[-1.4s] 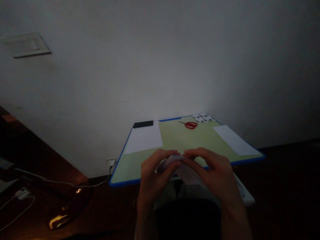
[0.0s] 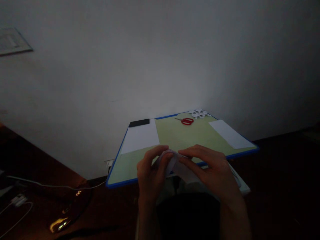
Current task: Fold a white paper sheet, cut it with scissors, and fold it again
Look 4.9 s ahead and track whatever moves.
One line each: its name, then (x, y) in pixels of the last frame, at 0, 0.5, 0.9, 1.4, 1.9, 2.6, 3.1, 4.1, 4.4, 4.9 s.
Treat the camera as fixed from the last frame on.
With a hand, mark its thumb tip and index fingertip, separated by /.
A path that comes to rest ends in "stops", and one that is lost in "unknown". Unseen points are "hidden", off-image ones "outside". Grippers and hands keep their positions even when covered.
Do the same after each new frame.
folded white paper sheet: (180, 167) (174, 164) (178, 165) (183, 163) (187, 173) (188, 168) (191, 170) (188, 165) stops
left hand: (168, 154)/(166, 148) (176, 158)/(172, 149) (174, 155)/(172, 148) (179, 161)/(171, 142) (173, 154)/(170, 152) (181, 155)/(182, 155) (182, 154)/(183, 154) (181, 151)/(180, 157) (180, 151)/(180, 159) (186, 154)/(184, 156)
right hand: (180, 161)/(178, 156) (183, 159)/(180, 156) (184, 160)/(180, 156) (187, 153)/(185, 151) (188, 153)/(183, 148) (191, 156)/(187, 154) (191, 154)/(188, 152) (192, 154)/(188, 153) (193, 154)/(190, 154) (193, 153)/(191, 154)

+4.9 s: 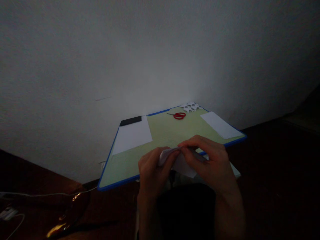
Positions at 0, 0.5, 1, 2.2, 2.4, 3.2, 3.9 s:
folded white paper sheet: (180, 163) (180, 165) (180, 167) (182, 172) (181, 173) (185, 172) (176, 166)
left hand: (176, 150)/(174, 153) (174, 151)/(176, 152) (169, 153)/(172, 153) (174, 160)/(173, 158) (170, 159)/(172, 159) (166, 157)/(164, 160) (166, 149)/(163, 147)
right hand: (182, 149)/(180, 151) (181, 151)/(177, 152) (180, 154)/(177, 155) (183, 154)/(181, 158) (181, 154)/(180, 157) (187, 148)/(185, 151) (183, 143)/(185, 127)

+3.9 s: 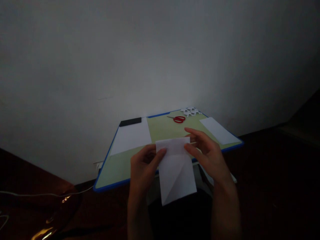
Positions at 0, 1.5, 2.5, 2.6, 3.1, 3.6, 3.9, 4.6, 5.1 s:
folded white paper sheet: (175, 168) (177, 167) (181, 176) (180, 178) (181, 182) (174, 175) (174, 163) (177, 169) (181, 162)
left hand: (166, 151)/(163, 149) (174, 155)/(176, 153) (178, 162)/(180, 164) (177, 163)/(180, 165) (179, 163)/(180, 164) (170, 156)/(172, 158) (166, 152)/(164, 149) (170, 158)/(171, 153) (168, 154)/(167, 152)
right hand: (184, 145)/(185, 130) (181, 155)/(179, 148) (186, 149)/(186, 152) (185, 150)/(186, 153) (184, 151)/(181, 154) (184, 153)/(180, 148) (183, 154)/(184, 135) (183, 154)/(186, 130) (181, 148)/(179, 138)

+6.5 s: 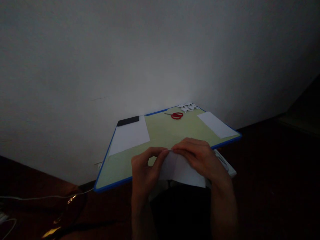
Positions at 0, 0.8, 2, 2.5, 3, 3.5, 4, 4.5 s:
folded white paper sheet: (179, 168) (177, 155) (164, 152) (165, 147) (173, 163) (164, 164) (174, 142) (163, 140)
left hand: (166, 151)/(167, 154) (148, 142)/(149, 145) (139, 145)/(142, 151) (146, 143)/(137, 142) (147, 147)/(149, 151) (140, 143)/(146, 143) (154, 148)/(149, 146) (152, 151)/(152, 149)
right hand: (175, 152)/(171, 153) (190, 142)/(188, 126) unknown

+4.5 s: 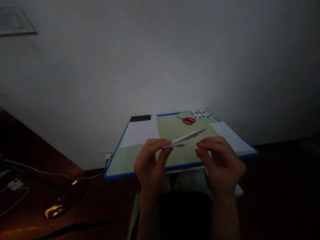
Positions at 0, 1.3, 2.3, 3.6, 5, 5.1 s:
folded white paper sheet: (182, 139) (189, 145) (189, 156) (190, 161) (193, 152) (192, 153)
left hand: (170, 147)/(171, 145) (181, 156)/(185, 151) (180, 157)/(188, 158) (189, 158)/(188, 154) (184, 157)/(189, 156) (184, 157)/(189, 157)
right hand: (197, 148)/(199, 146) (190, 153)/(196, 151) (192, 160)/(193, 158) (197, 152)/(198, 155) (198, 154)/(199, 148) (198, 155)/(199, 149)

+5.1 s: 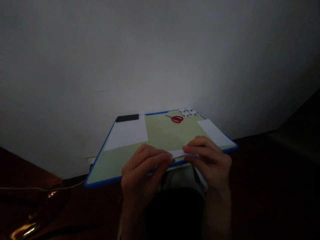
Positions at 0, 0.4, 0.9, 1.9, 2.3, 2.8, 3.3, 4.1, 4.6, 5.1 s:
folded white paper sheet: (179, 154) (179, 156) (178, 159) (177, 164) (176, 164) (175, 160) (172, 163) (171, 160) (170, 155) (160, 147)
left hand: (171, 159)/(175, 159) (172, 162)/(179, 161) (173, 162)/(179, 163) (171, 155)/(174, 157) (171, 151)/(173, 153) (173, 150)/(175, 152) (169, 152)/(169, 152) (168, 151)/(168, 149) (167, 150)/(167, 152) (154, 144)/(154, 149)
right hand: (185, 155)/(185, 149) (184, 158)/(184, 153) (184, 161)/(182, 155) (185, 144)/(183, 151) (185, 139)/(181, 148) (186, 137)/(188, 152) (183, 139)/(178, 142) (181, 139)/(180, 144) (187, 133)/(183, 138) (169, 146)/(169, 131)

